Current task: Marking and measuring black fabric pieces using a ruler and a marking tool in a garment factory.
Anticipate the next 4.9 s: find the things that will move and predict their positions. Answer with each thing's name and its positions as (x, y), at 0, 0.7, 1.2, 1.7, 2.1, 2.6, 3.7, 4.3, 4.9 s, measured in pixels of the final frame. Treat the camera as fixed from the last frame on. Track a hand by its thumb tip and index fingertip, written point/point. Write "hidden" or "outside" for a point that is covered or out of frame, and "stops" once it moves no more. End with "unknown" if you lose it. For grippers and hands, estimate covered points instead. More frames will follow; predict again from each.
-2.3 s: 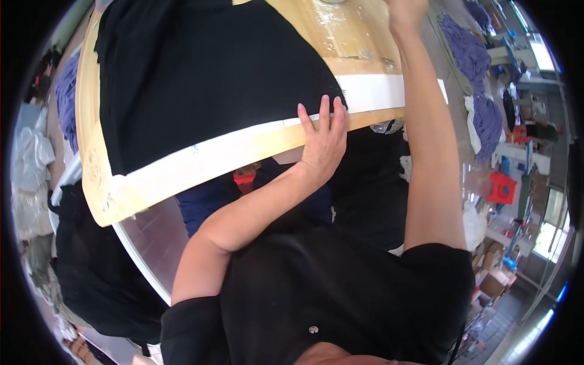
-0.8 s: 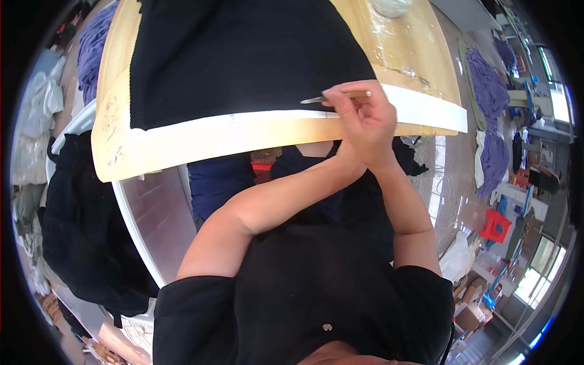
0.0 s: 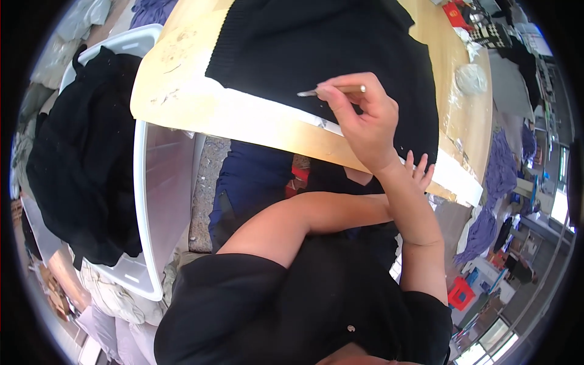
black knit fabric piece: (324, 59) (324, 59) (346, 42) hidden (93, 137) (90, 151) (100, 144) hidden hidden
thin wooden marking brush: (330, 90) (488, 70) (482, 70) (478, 70) (476, 70) hidden hidden hidden hidden
left hand: (424, 192)/(428, 170) (416, 167)/(432, 137) outside unknown
right hand: (321, 89)/(332, 88) (501, 83)/(498, 79) (477, 79)/(481, 83) (490, 97)/(492, 97) (478, 157)/(479, 155) (464, 185)/(461, 179) (480, 231)/(481, 230) (371, 268)/(371, 266) (307, 247)/(305, 245)

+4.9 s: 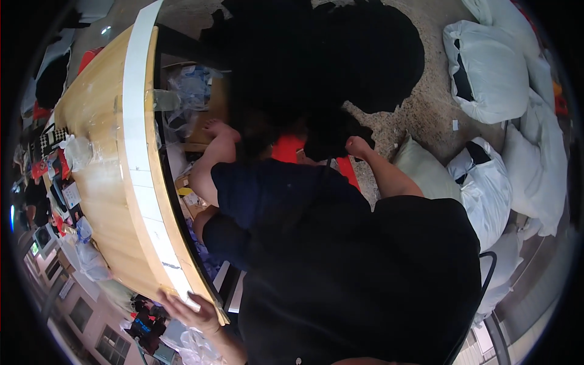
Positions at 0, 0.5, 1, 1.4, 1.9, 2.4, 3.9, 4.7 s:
small black fabric piece: (333, 135) hidden hidden hidden hidden hidden (327, 154) (334, 125)
left hand: (184, 297)/(166, 295) (220, 250)/(206, 239) (237, 217)/(226, 206) (259, 203)/(252, 191) (284, 203)/(275, 178) (286, 205)/(276, 182) (309, 132)/(303, 135) (361, 132)/(365, 138)
right hand: (347, 148)/(346, 148) (342, 144)/(343, 142) (368, 110)/(368, 108) (340, 104)/(337, 95) (340, 123)/(337, 119) (331, 108)/(329, 106) (369, 134)/(368, 129) (351, 116)/(356, 113)

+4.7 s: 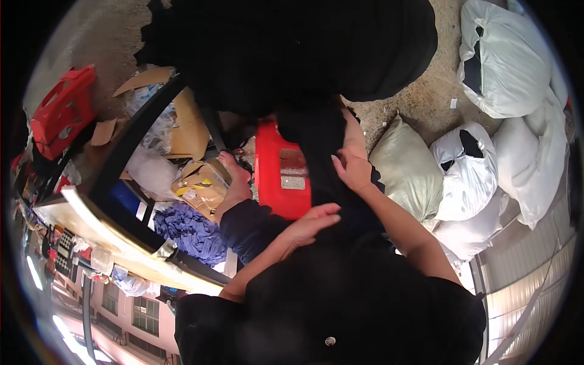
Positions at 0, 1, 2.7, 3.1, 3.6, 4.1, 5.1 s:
small black fabric piece: (318, 151) (349, 183) hidden hidden hidden hidden hidden
stack of black fabric pieces: (365, 46) (365, 46) (365, 46) (347, 40) (348, 40) (354, 41) (384, 53)
left hand: (337, 217)/(342, 211) (360, 162)/(369, 146) (285, 150)/(270, 130) (341, 194)/(330, 157) (336, 197)/(324, 158) (318, 192)/(319, 160) (326, 179)/(314, 147)
right hand: (335, 157)/(340, 149) (390, 239)/(378, 223) (427, 112)/(432, 97) (383, 91)/(375, 104) (386, 82)/(376, 79) (373, 65)/(375, 72) (429, 69)/(419, 60)

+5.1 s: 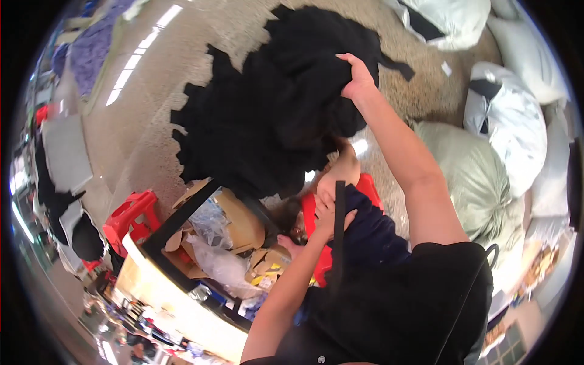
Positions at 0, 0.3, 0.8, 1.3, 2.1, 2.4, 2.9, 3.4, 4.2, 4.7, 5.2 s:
stack of black fabric pieces: (319, 78) (327, 81) outside outside (330, 352) (332, 352) (317, 335) (321, 323) hidden hidden hidden
black knit fabric piece: hidden hidden hidden hidden hidden hidden hidden hidden (322, 362) outside (287, 349)
left hand: (354, 213)/(328, 189) (322, 224)/(302, 211) outside outside outside outside (345, 343)/(329, 349) (335, 349)/(324, 345) outside outside outside
right hand: (338, 56)/(330, 58) outside unknown

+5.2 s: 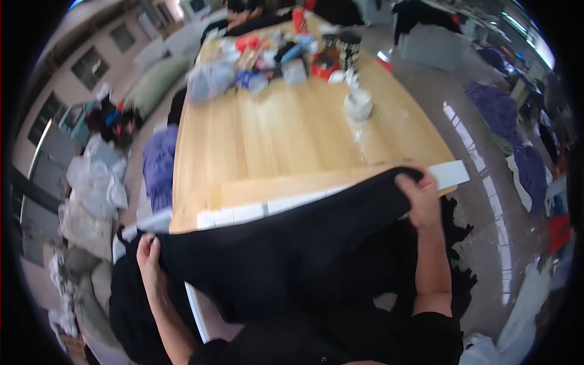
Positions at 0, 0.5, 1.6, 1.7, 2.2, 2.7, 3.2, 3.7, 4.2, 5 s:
thin wooden marking brush: hidden hidden hidden hidden hidden hidden hidden hidden (380, 160) (343, 192)
black knit fabric piece: (292, 255) (310, 259) (299, 254) (294, 246) (297, 246) (294, 241) stops
left hand: (160, 239)/(160, 236) (210, 243)/(209, 240) (214, 218)/(210, 219) (207, 215)/(202, 209) (366, 221)/(370, 197) (368, 219)/(373, 199) (374, 227)/(374, 203) (381, 226)/(380, 201) (380, 229)/(382, 204) (383, 229)/(384, 205)
right hand: (402, 178)/(403, 166) (401, 182)/(403, 173) (372, 182)/(378, 178) (368, 187)/(377, 178) (375, 198)/(383, 185) (378, 195)/(383, 185) (361, 99)/(364, 96) (376, 87)/(377, 91) (402, 157)/(403, 153) (347, 195)/(353, 193)

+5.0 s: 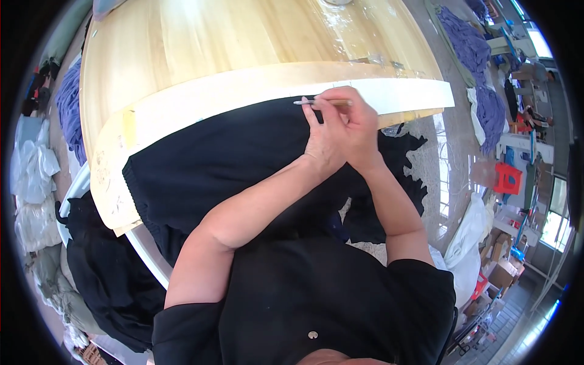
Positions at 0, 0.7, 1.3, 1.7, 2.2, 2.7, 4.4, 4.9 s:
thin wooden marking brush: (321, 102) (254, 110) (194, 118) (259, 67) (296, 67) hidden (377, 63) (377, 63)
black knit fabric piece: (233, 164) (233, 164) (233, 164) (233, 164) (234, 167) (233, 44) (209, 19) (182, 58)
left hand: (354, 141)/(355, 113) (362, 134)/(363, 105) (368, 129)/(368, 103) (315, 158)/(306, 128) (181, 237)/(153, 226) (269, 253)/(265, 248) (47, 94)/(53, 104) (103, 124)/(103, 131)
right hand: (320, 103)/(328, 100) (213, 126)/(219, 119) (154, 145)/(158, 139) (201, 125)/(185, 117) (202, 179)/(190, 198) unknown

